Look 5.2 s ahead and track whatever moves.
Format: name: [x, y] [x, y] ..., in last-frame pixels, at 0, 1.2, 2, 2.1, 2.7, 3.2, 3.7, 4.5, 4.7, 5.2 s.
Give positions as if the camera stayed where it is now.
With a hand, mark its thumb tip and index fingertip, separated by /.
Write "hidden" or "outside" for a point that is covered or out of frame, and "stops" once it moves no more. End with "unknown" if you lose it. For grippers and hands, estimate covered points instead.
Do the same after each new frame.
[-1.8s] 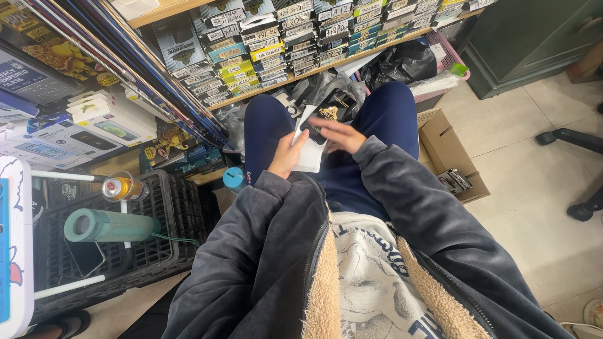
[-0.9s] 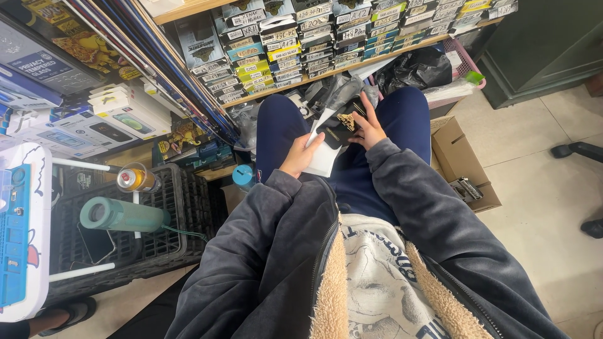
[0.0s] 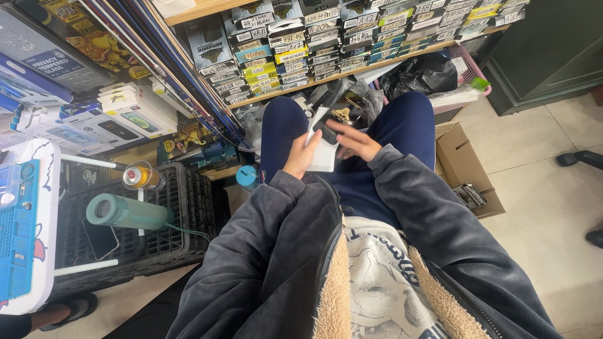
black screen protector with gold emblem: [340, 117] [345, 123] [347, 121] [348, 125] [355, 121] [367, 113] [368, 104] [358, 114] [351, 114] hidden
left hand: [323, 130]/[325, 143] [327, 136]/[328, 148] [328, 136]/[328, 147] [328, 136]/[328, 147] [336, 137]/[335, 147] [331, 137]/[331, 149] [333, 137]/[332, 150] [336, 138]/[337, 139] [336, 138]/[337, 140] [320, 133]/[326, 136]
right hand: [337, 137]/[330, 122] [344, 124]/[344, 106] [343, 126]/[342, 109] [352, 119]/[355, 103] [357, 116]/[357, 112] [376, 106]/[386, 110] [377, 105]/[375, 102] [358, 118]/[370, 99] [355, 121]/[358, 109] [357, 122]/[360, 110]

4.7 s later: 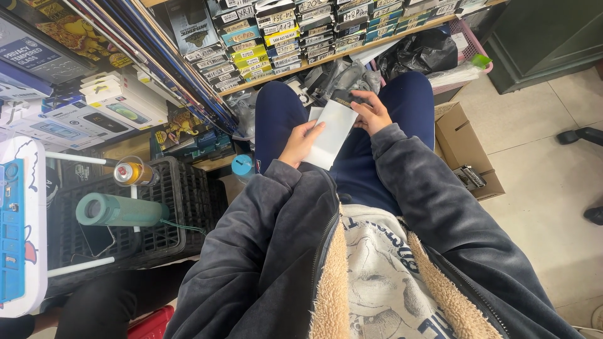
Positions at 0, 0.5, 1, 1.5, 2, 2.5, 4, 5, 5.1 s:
stack of white sleeves: [318, 143] [313, 140] [320, 138] [326, 139] [320, 140] [324, 139] [331, 137] [328, 132] [326, 130]
white translucent sleeve: [333, 132] [336, 125] [477, 124] [426, 192] hidden hidden hidden hidden hidden
left hand: [331, 124]/[332, 125] [315, 119]/[321, 121] [316, 124]/[329, 124] [324, 125]/[336, 125] [318, 134]/[321, 116] [329, 130]/[321, 108] [334, 133]/[334, 130] [333, 125]/[328, 132] [331, 124]/[327, 128]
right hand: [351, 105]/[354, 92] [353, 105]/[357, 93] [510, 123]/[511, 127] [438, 190]/[439, 185] [439, 162]/[446, 159] [356, 93]/[358, 87] [343, 107]/[343, 111] [358, 91]/[359, 105] [378, 84]/[375, 94]

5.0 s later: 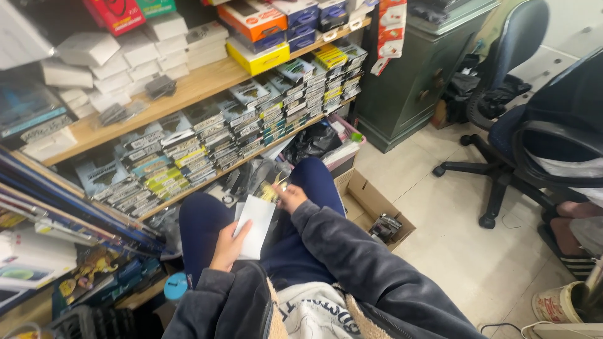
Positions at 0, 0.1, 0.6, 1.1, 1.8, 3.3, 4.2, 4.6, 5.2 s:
black screen protector with gold warrior figure: [270, 192] [270, 186] [262, 203] [256, 201] [259, 206] [246, 201] [258, 200] [260, 206] [258, 205]
left hand: [254, 221]/[253, 228] [252, 220]/[252, 224] [253, 218]/[256, 230] [248, 217]/[252, 230] [250, 217]/[254, 228] [241, 213]/[248, 222] [248, 217]/[253, 227] stops
right hand: [271, 185]/[276, 195] [286, 175]/[287, 183] [265, 191]/[269, 196] [250, 223]/[240, 215] [255, 206]/[249, 197] [259, 205]/[252, 194] [253, 225]/[242, 212] [264, 196]/[269, 174] [266, 195]/[268, 176]

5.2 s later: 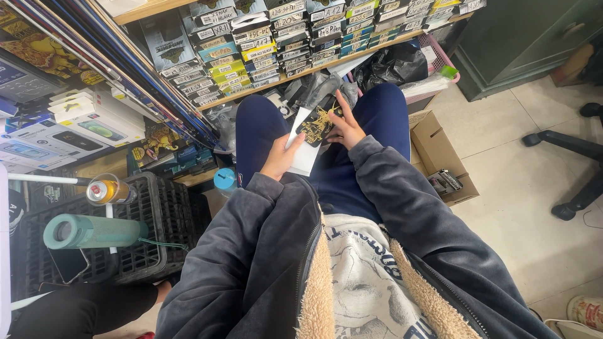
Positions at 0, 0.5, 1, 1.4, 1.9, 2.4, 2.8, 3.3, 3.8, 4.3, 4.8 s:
black screen protector with gold warrior figure: [318, 122] [315, 119] [307, 113] [317, 121] [318, 124] [320, 119] [310, 116] [312, 119] [320, 124] [322, 119] [318, 117]
left hand: [310, 132]/[309, 146] [308, 131]/[309, 143] [296, 127]/[301, 139] [308, 131]/[310, 144] [309, 132]/[309, 146] [305, 134]/[307, 146] [300, 127]/[303, 142] [304, 129]/[306, 142] [307, 134]/[308, 146] [307, 135]/[308, 147] [302, 133]/[304, 144]
right hand: [329, 114]/[337, 93] [329, 110]/[329, 94] [312, 143]/[301, 138] [327, 116]/[335, 93] [325, 115]/[327, 95] [314, 128]/[305, 119] [316, 126]/[313, 109] [326, 114]/[323, 99] [313, 129]/[307, 116] [310, 134]/[300, 126] [312, 137]/[302, 128]

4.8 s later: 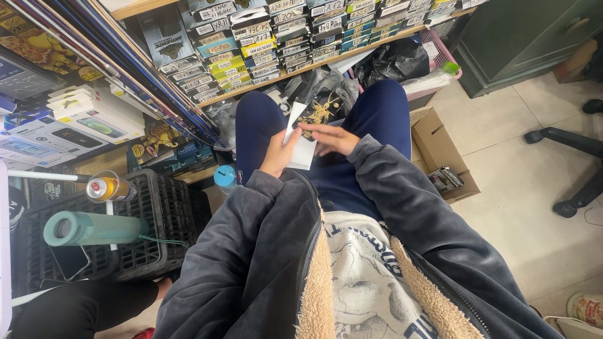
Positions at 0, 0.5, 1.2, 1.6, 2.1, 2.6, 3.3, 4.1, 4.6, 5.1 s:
black screen protector with gold warrior figure: [318, 113] [309, 109] [317, 118] [318, 113] [322, 117] [348, 96] [327, 107] hidden hidden hidden
white translucent sleeve: hidden hidden hidden hidden hidden [308, 144] [310, 143] [308, 144] [328, 118] [435, 155]
left hand: [302, 129]/[304, 140] [297, 123]/[302, 136] [307, 127]/[308, 141] [306, 127]/[307, 140] [310, 128]/[312, 141] [309, 133]/[308, 146] [309, 131]/[310, 138] [307, 130]/[311, 133] [297, 127]/[306, 128] [299, 133]/[310, 132]
right hand: [312, 133]/[302, 124] [312, 136]/[302, 127] [316, 123]/[315, 100] [333, 105]/[341, 88] [327, 115]/[325, 114] [354, 100]/[359, 96] [329, 115]/[331, 102] [320, 124]/[318, 114] [346, 103]/[350, 89] [460, 151]/[465, 151]

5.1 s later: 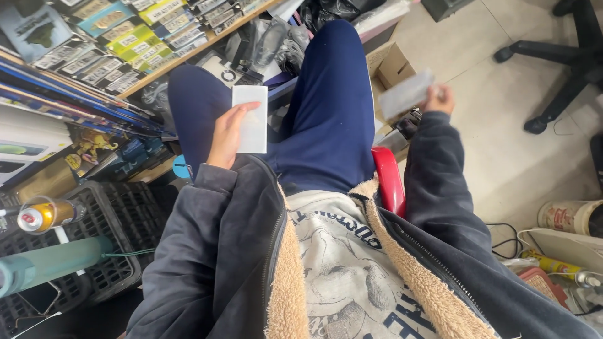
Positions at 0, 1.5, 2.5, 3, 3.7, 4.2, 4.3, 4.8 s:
black screen protector with gold emblem: hidden hidden [274, 62] [286, 53] [256, 80] stops
left hand: [245, 106]/[258, 102] [254, 105]/[251, 94] [255, 106]/[257, 109] [248, 103]/[253, 110] stops
right hand: [431, 85]/[436, 84] [266, 79]/[261, 76] [276, 70]/[280, 74] [301, 44]/[301, 54] [257, 89]/[246, 75] [268, 77]/[265, 45] [254, 102]/[242, 83] [260, 92]/[259, 66]

